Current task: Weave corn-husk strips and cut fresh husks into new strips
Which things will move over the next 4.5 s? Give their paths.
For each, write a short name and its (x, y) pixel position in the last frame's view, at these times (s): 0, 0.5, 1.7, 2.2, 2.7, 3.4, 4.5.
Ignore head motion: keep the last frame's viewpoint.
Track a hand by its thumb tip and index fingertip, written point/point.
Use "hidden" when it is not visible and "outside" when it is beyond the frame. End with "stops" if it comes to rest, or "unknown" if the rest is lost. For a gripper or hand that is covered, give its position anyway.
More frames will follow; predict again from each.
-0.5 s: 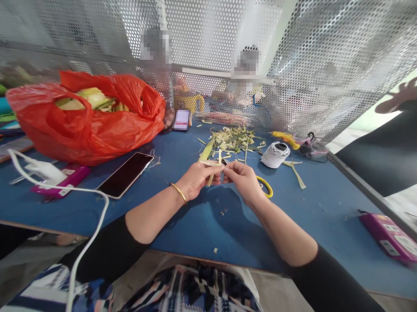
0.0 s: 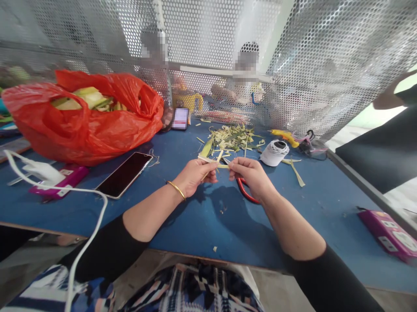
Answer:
woven corn-husk strip piece: (218, 165) (223, 173) (222, 174) (219, 163) (216, 162) (217, 165) (222, 181)
left hand: (225, 162)/(217, 169) (231, 173)/(217, 180) (229, 166)/(223, 179) (228, 166)/(224, 166) (221, 166)/(217, 162) (222, 168)/(218, 167) (229, 186)/(221, 191)
right hand: (224, 163)/(231, 171) (221, 165)/(228, 174) (232, 153)/(232, 164) (235, 156)/(236, 164) (214, 175)/(218, 187) (217, 165)/(224, 173) (215, 171)/(218, 176)

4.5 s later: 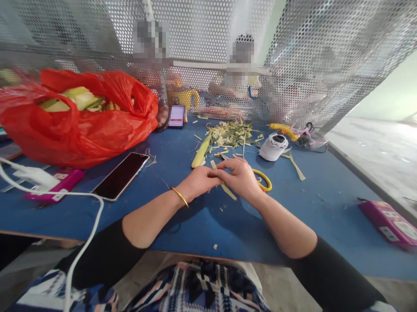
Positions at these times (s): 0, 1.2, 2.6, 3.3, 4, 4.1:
woven corn-husk strip piece: (220, 179) (214, 159) (214, 159) (209, 163) (218, 170) (218, 170)
left hand: (228, 183)/(220, 189) (214, 156)/(214, 159) (215, 155)/(223, 156) (216, 159)/(216, 160) (226, 168)/(226, 172) (227, 172)/(224, 173)
right hand: (214, 168)/(216, 174) (217, 164)/(216, 167) (219, 165)/(217, 157) (221, 163)/(219, 169) (218, 161)/(221, 168) (218, 165)/(221, 170)

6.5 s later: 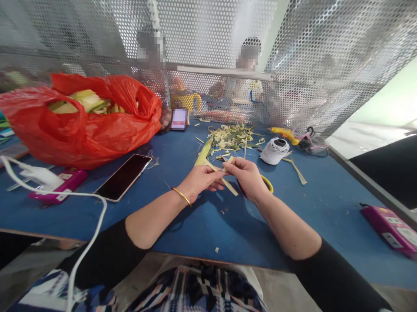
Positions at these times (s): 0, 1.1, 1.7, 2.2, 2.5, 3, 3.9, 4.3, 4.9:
woven corn-husk strip piece: (222, 172) (219, 167) (217, 163) (221, 167) (218, 166) (216, 167) (220, 168) (217, 165) (218, 170)
left hand: (230, 173)/(228, 176) (222, 166)/(225, 167) (225, 164)/(223, 167) (227, 172)/(228, 170) (223, 167)/(220, 168) (217, 168)/(214, 167) (220, 171)/(221, 167) (218, 168)/(213, 164) (222, 172)/(215, 168)
right hand: (222, 163)/(226, 171) (224, 165)/(221, 171) (216, 175)/(213, 184) (224, 166)/(227, 174) (222, 165)/(222, 169) (220, 172)/(213, 174) (224, 167)/(228, 171) (223, 165)/(220, 165) (223, 170)/(223, 172)

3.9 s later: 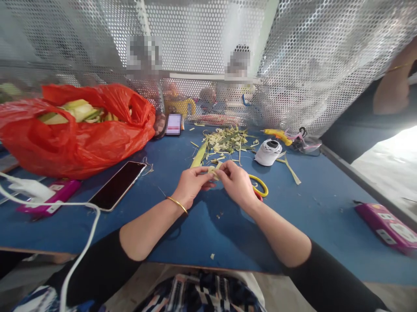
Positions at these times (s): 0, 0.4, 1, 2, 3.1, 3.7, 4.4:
woven corn-husk strip piece: (214, 172) (210, 169) (212, 174) (214, 176) (215, 176) (219, 185) (220, 187)
left hand: (214, 175)/(214, 171) (212, 172)/(206, 169) (216, 176)/(209, 172) (220, 177)/(211, 174) (220, 179)/(216, 175) (223, 189)/(220, 193) (233, 193)/(224, 198)
right hand: (217, 171)/(221, 174) (216, 169)/(214, 169) (216, 174)/(217, 176) (214, 177)/(218, 177) (215, 175)/(221, 170) (216, 175)/(219, 179) (214, 173)/(219, 178)

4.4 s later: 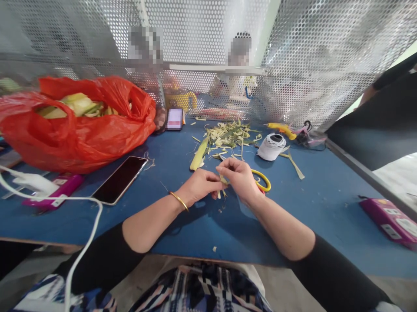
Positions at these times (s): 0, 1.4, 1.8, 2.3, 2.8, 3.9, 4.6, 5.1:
woven corn-husk strip piece: (222, 182) (213, 160) (216, 162) (215, 163) (211, 165) (212, 167) (212, 164) (216, 171)
left hand: (236, 188)/(226, 192) (216, 164)/(217, 163) (217, 167)/(221, 163) (221, 166)/(220, 163) (214, 164)/(214, 161) (218, 164)/(215, 164) (220, 164)/(215, 170) (226, 168)/(218, 178)
right hand: (216, 168)/(221, 172) (212, 169)/(212, 173) (213, 166)/(219, 172) (217, 167)/(218, 169) (214, 172)/(215, 177) (213, 166)/(217, 174) (215, 170)/(222, 180) (214, 161)/(220, 169)

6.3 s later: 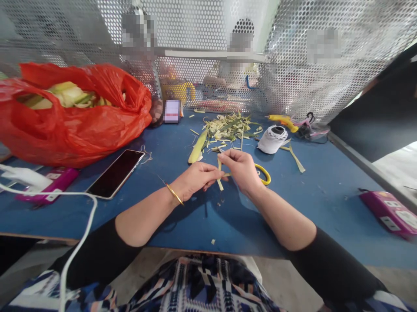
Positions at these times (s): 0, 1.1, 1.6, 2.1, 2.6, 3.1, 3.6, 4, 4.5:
woven corn-husk strip piece: (220, 175) (209, 150) (210, 154) (209, 155) (211, 155) (208, 157) (208, 154) (209, 156) (211, 159)
left hand: (232, 173)/(218, 185) (216, 154)/(218, 153) (221, 156)/(219, 156) (217, 156)/(216, 152) (211, 153)/(214, 150) (215, 154)/(215, 157) (215, 151)/(214, 153) (218, 157)/(212, 155) (221, 158)/(216, 161)
right hand: (217, 153)/(222, 162) (210, 162)/(210, 169) (207, 165)/(211, 172) (203, 167)/(212, 178) (213, 157)/(209, 163) (218, 160)/(212, 168) (211, 160)/(214, 169) (208, 162)/(215, 177) (218, 154)/(221, 159)

